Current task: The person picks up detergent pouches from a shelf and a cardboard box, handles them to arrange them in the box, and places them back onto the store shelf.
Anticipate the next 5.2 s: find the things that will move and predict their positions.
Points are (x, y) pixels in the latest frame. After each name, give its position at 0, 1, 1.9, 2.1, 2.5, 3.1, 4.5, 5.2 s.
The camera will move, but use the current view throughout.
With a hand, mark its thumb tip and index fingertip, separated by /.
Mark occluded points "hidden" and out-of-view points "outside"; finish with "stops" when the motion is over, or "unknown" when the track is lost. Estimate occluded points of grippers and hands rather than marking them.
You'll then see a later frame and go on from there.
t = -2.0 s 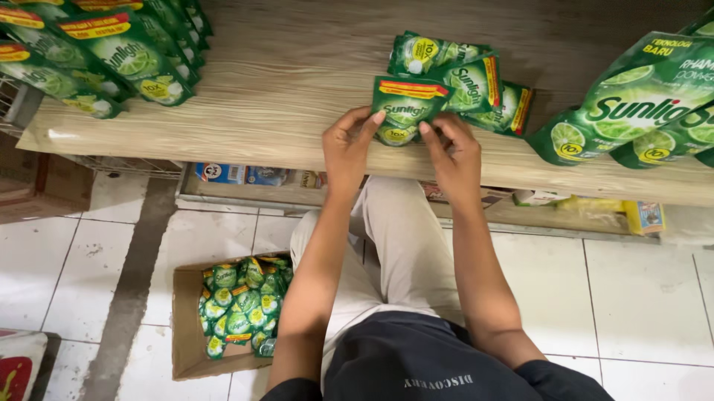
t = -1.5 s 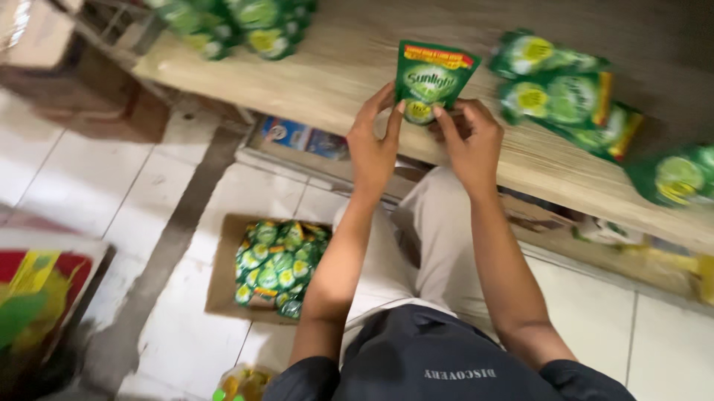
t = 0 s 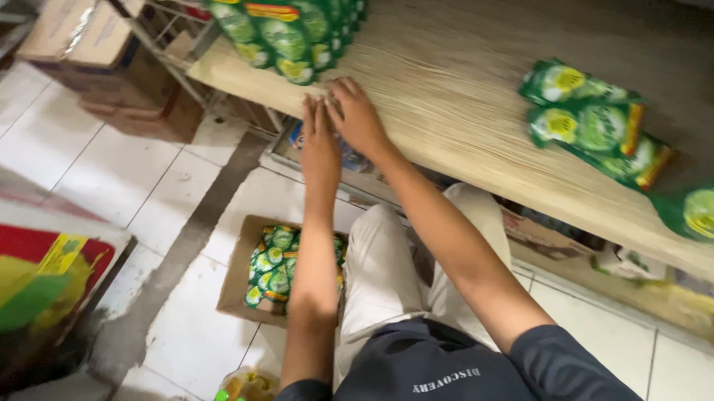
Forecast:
small green Sunlight pouch: (585, 127) (575, 135) (475, 155) (476, 152) (468, 153) (480, 146) (444, 149) (419, 80)
left hand: (327, 131)/(320, 98) (441, 145)/(443, 129) (427, 172)/(421, 158) (449, 176)/(444, 167) (426, 179)/(433, 181) (435, 175)/(436, 155) (419, 155)/(425, 147) (373, 89)/(367, 67)
right hand: (330, 102)/(329, 87) (511, 154)/(512, 142) (490, 187)/(499, 157) (495, 182)/(507, 155) (513, 171)/(506, 150) (448, 194)/(477, 156) (459, 184)/(473, 158) (407, 109)/(429, 93)

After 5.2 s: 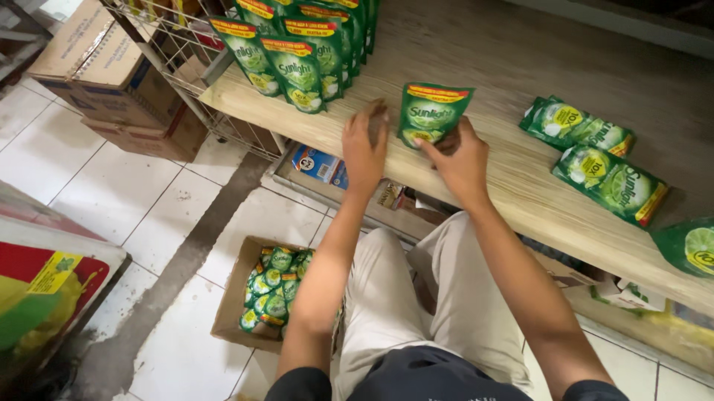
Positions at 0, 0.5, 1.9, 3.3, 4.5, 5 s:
small green Sunlight pouch: (431, 115) (406, 30) (412, 48) (412, 48) (412, 48) hidden
small green Sunlight pouch: (578, 126) (578, 126) (502, 146) (473, 181) (466, 134) (399, 51)
left hand: (386, 121)/(381, 100) (383, 127)/(381, 110) (392, 139)/(398, 127) (463, 173)/(467, 168) (399, 138)/(400, 121) (395, 144)/(395, 127)
right hand: (417, 140)/(438, 126) (398, 65)/(410, 62) (477, 185)/(471, 150) (480, 200)/(486, 190) (446, 159)/(463, 149) (393, 78)/(409, 69)

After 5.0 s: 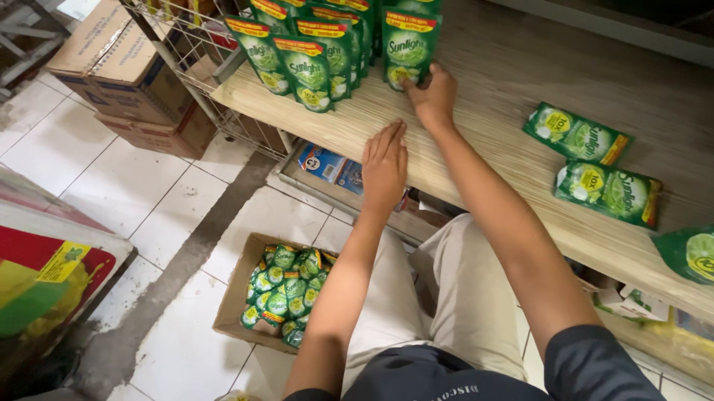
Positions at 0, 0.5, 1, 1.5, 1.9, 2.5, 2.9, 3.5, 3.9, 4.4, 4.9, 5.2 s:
small green Sunlight pouch: (408, 49) (400, 31) (422, 51) (422, 51) (422, 51) (422, 51) (422, 51) (422, 51) (422, 51) (422, 51) hidden hidden
small green Sunlight pouch: (577, 134) (577, 134) (577, 134) (549, 134) (481, 145) (485, 155) (485, 160) (474, 182) (491, 165) (474, 125) (401, 57) (398, 43)
left hand: (402, 142)/(403, 125) (400, 141)/(400, 123) (403, 140)/(405, 120) (408, 143)/(410, 121) (440, 157)/(444, 142) (478, 193)/(475, 164) (468, 189)/(472, 166) (443, 169)/(450, 164) (458, 161)/(460, 145) (420, 135)/(418, 123) (400, 149)/(397, 130) (401, 150)/(399, 130)
right hand: (402, 76)/(417, 67) (403, 69)/(413, 64) (413, 95)/(440, 64) (483, 151)/(506, 124) (510, 183)/(517, 164) (499, 193)/(510, 175) (489, 200)/(505, 185) (476, 230)/(496, 177) (504, 178)/(504, 165) (457, 155)/(472, 140) (394, 90)/(407, 86) (392, 81)/(404, 76)

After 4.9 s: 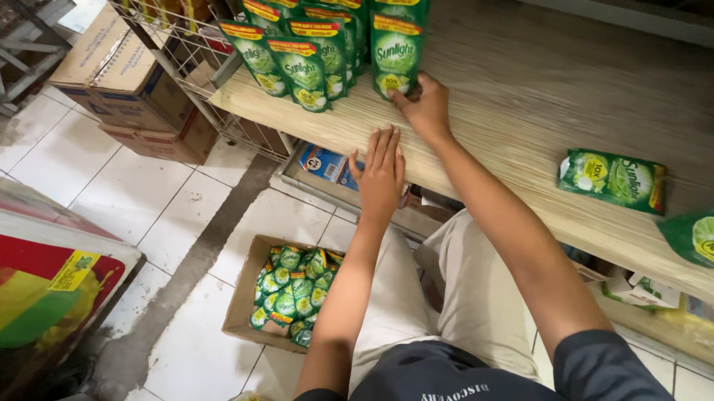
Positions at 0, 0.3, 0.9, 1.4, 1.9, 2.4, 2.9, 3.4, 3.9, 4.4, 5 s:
small green Sunlight pouch: (395, 58) (392, 44) (392, 42) (411, 48) stops
small green Sunlight pouch: (611, 180) (611, 180) (611, 180) (611, 180) (526, 157) (508, 155) (525, 161) (527, 168) (532, 197) (550, 188) (602, 217)
left hand: (398, 149)/(395, 130) (399, 150)/(396, 131) (398, 149)/(395, 128) (398, 152)/(396, 131) (436, 175)/(438, 148) (493, 191)/(492, 168) (504, 197)/(508, 173) (511, 208)/(515, 193) (504, 196)/(490, 176) (531, 190)/(534, 168) (577, 204)/(586, 199)
right hand: (390, 91)/(403, 86) (388, 81)/(399, 76) (388, 75)/(404, 62) (542, 174)/(544, 163) (499, 196)/(512, 168) (514, 195)/(520, 180) (541, 202)/(551, 202) (550, 219)/(560, 215) (559, 252)/(592, 203) (559, 264)/(597, 206) (603, 238)/(607, 232)

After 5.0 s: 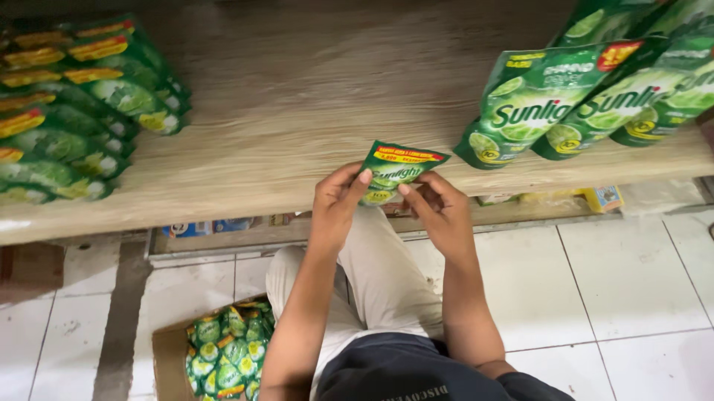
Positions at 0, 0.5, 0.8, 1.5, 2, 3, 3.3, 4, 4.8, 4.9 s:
small green Sunlight pouch: (396, 173) (285, 130) (257, 136) (134, 115) (192, 115) stops
bunch of green Sunlight pouches: hidden hidden hidden hidden hidden (270, 323) (270, 323) (259, 339) stops
left hand: (369, 174)/(377, 164) (254, 162)/(234, 135) (213, 197)/(189, 180) (208, 202)/(190, 183) (213, 213)/(185, 194) (280, 333)/(252, 335) (290, 325)/(263, 340) (276, 346)/(263, 354) (240, 363)/(224, 364) (238, 353)/(221, 355)
right hand: (403, 190)/(405, 182) (310, 138)/(310, 139) (263, 162)/(274, 147) (168, 145)/(172, 122) (191, 161)/(193, 127) (288, 349)/(283, 343) (281, 345)/(279, 340) (268, 340)/(272, 324) (254, 336)/(259, 328) (255, 336)/(260, 329)

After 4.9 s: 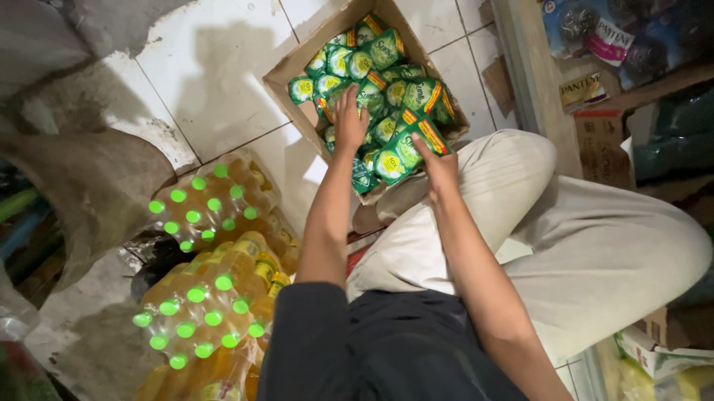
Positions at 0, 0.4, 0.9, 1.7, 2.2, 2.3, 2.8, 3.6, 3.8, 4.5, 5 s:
bunch of green Sunlight pouches: (406, 147) (402, 152) (401, 155) (399, 151) (395, 152) (394, 153) (394, 154) (708, 284) outside outside outside
small green Sunlight pouch: (332, 99) (332, 99) (332, 99) (332, 99) (334, 106) (333, 106) (347, 112) outside outside hidden hidden
left hand: (365, 105)/(357, 84) (363, 101)/(361, 98) (377, 98)/(372, 95) (393, 131)/(389, 123) (337, 104)/(315, 95) (331, 110)/(299, 101) (335, 118)/(326, 118) (509, 149)/(512, 137) (689, 212)/(711, 205) outside outside
right hand: (415, 139)/(417, 138) (411, 143)/(413, 138) (406, 144)/(406, 142) (409, 143)/(414, 134) (412, 144)/(422, 142) (411, 143)/(419, 142) (406, 148)/(412, 144) outside outside outside outside

